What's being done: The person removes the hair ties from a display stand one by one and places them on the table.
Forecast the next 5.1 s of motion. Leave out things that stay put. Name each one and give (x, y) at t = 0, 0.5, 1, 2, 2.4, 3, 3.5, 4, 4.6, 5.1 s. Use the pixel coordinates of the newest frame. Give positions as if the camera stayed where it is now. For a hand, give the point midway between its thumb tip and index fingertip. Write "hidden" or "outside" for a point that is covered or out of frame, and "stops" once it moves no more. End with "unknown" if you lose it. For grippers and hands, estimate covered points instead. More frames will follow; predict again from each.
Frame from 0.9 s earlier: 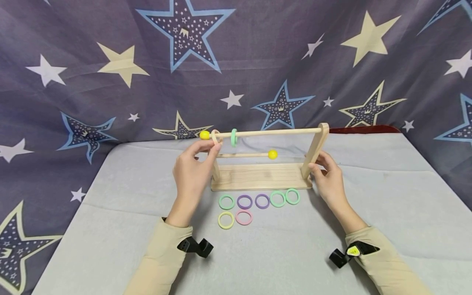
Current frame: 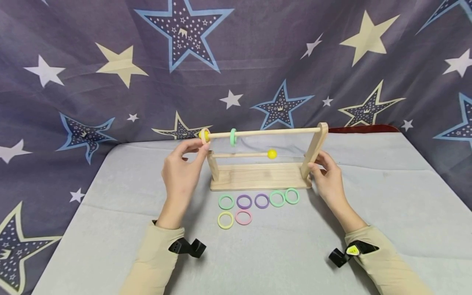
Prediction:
peach hair tie: (204, 135) (198, 138) (198, 144) (215, 163) (225, 174) (239, 186) (251, 197) (261, 205) (265, 210) (265, 213)
left hand: (202, 142) (198, 144) (197, 150) (211, 171) (220, 180) (233, 193) (243, 204) (252, 210) (257, 214) (256, 217)

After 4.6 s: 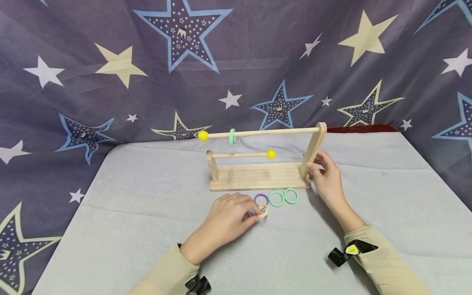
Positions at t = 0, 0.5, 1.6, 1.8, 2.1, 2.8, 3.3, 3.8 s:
left hand: (255, 215) (255, 217) (253, 205) (250, 198) (241, 180) (224, 149) (227, 146) (227, 144)

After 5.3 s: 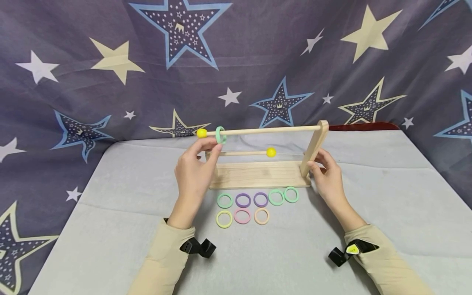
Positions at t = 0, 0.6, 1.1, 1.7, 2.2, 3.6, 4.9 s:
mint green hair tie: (221, 135) (210, 134) (203, 134) (197, 138) (202, 146) (239, 171) (266, 188)
left hand: (215, 142) (206, 142) (199, 141) (196, 144) (200, 153) (234, 178) (260, 194)

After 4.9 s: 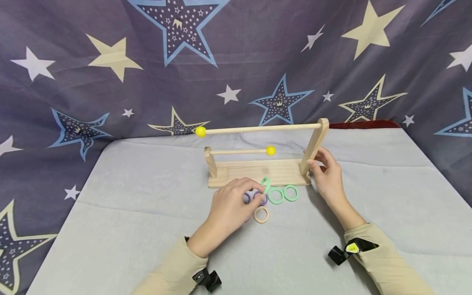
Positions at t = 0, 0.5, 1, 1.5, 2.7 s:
mint green hair tie: (265, 186) (272, 193) (279, 200) (280, 208) hidden
left hand: (260, 193) (266, 200) (271, 207) (273, 213) unknown

